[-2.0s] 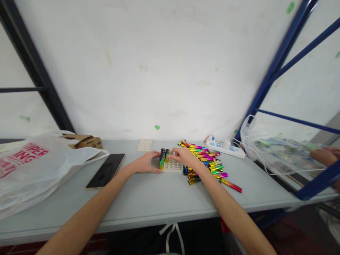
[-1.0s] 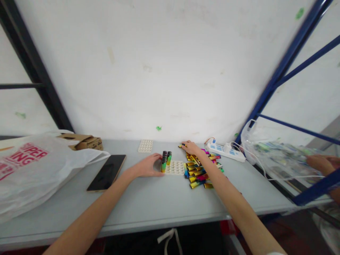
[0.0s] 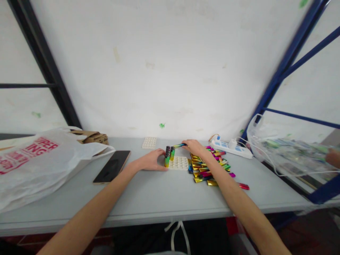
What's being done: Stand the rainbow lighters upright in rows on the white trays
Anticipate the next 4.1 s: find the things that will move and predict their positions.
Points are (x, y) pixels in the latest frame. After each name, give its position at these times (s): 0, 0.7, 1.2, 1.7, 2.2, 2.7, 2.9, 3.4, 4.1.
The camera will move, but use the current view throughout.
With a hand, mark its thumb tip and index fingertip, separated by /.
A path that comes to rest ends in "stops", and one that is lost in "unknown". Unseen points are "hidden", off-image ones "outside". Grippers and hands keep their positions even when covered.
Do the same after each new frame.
blue and gold lighter: (180, 145) (184, 142) (185, 146) (183, 148) (180, 147) (175, 153) (173, 154) stops
right hand: (183, 147)/(182, 145) (184, 134)/(182, 139) (179, 143)/(183, 151) (177, 146)/(182, 153) (175, 146)/(177, 150) (171, 154)/(175, 156) (169, 155)/(173, 155) (170, 155)/(175, 155) (171, 155)/(175, 157)

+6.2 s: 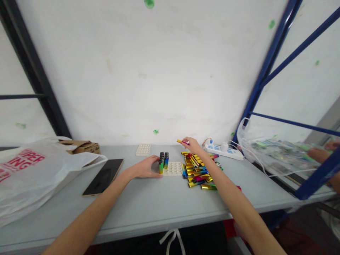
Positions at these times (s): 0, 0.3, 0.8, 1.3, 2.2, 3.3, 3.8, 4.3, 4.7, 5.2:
magenta and gold lighter: (183, 142) (184, 144) (181, 148) (180, 152) (175, 153) (166, 165) stops
red and gold lighter: hidden hidden hidden hidden hidden hidden (192, 154) (185, 146) (183, 146) (178, 157)
right hand: (181, 144)/(181, 144) (183, 143)/(182, 142) (180, 141)/(180, 151) (179, 147)/(182, 156) (174, 147)/(171, 151) (167, 161)/(173, 162) (190, 155)/(187, 156) (186, 147)/(185, 148) (182, 147)/(180, 144) (177, 149)/(179, 160)

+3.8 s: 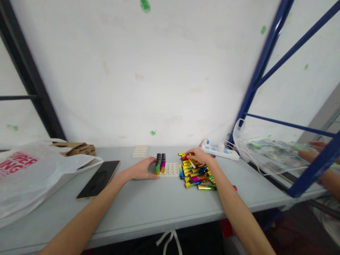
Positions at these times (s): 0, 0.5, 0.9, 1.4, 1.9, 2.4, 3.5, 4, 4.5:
red and gold lighter: (190, 154) (182, 147) (180, 147) (175, 158) (176, 157) (174, 155) (164, 167) stops
right hand: (187, 156)/(184, 157) (184, 148)/(182, 149) (179, 148)/(177, 145) (174, 150)/(176, 161) (175, 150)/(177, 161) (175, 148)/(170, 157) (160, 170)/(164, 168) (184, 154)/(186, 156) (181, 156)/(185, 159)

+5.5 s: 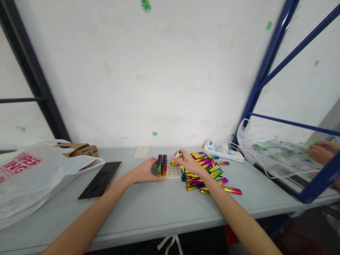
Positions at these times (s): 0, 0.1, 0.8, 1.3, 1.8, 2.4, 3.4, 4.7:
silver and gold lighter: (176, 159) (175, 158) (176, 155) (176, 156) (176, 154) (168, 161) stops
right hand: (173, 158)/(174, 158) (173, 158)/(174, 158) (172, 154)/(178, 163) (172, 156)/(180, 163) (173, 154)/(176, 161) (167, 162)/(170, 164) (182, 160)/(183, 159) (177, 155)/(181, 158)

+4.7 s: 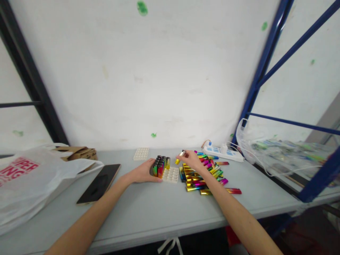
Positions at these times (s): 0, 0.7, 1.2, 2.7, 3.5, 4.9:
white slotted tray: (168, 174) (168, 174) (168, 174) (168, 176) (165, 172) (175, 173)
red and gold lighter: (160, 172) (160, 172) (160, 172) (160, 172) (157, 170) (168, 172)
silver and gold lighter: (180, 157) (178, 156) (182, 154) (168, 166) (164, 164) (173, 165)
blue and gold lighter: (182, 174) (182, 174) (182, 174) hidden (179, 172) (184, 154)
left hand: (161, 181)/(161, 164) (162, 181)/(161, 164) (161, 181)/(160, 164) (162, 181)/(161, 165) (160, 179)/(158, 163) (170, 180)/(164, 167)
right hand: (176, 156)/(181, 160) (173, 154)/(177, 162) (179, 153)/(182, 161) (166, 165)/(171, 168) (176, 178)/(179, 169) (180, 150)/(181, 153)

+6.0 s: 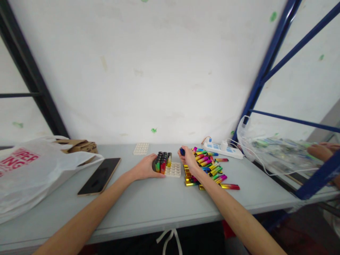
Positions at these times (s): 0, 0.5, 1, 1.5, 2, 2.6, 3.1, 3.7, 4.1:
blue and gold lighter: (183, 152) (174, 161) (171, 164) stops
silver and gold lighter: hidden hidden hidden (184, 150) (186, 141) (185, 143) (182, 151) (180, 151) (173, 164)
right hand: (181, 146)/(180, 156) (171, 158)/(173, 159) (174, 158)/(180, 163) (187, 152)/(183, 150) (186, 143)/(184, 142) (182, 141)/(182, 149) (180, 148)/(184, 156) (178, 143)/(174, 152) (170, 160)/(173, 160)

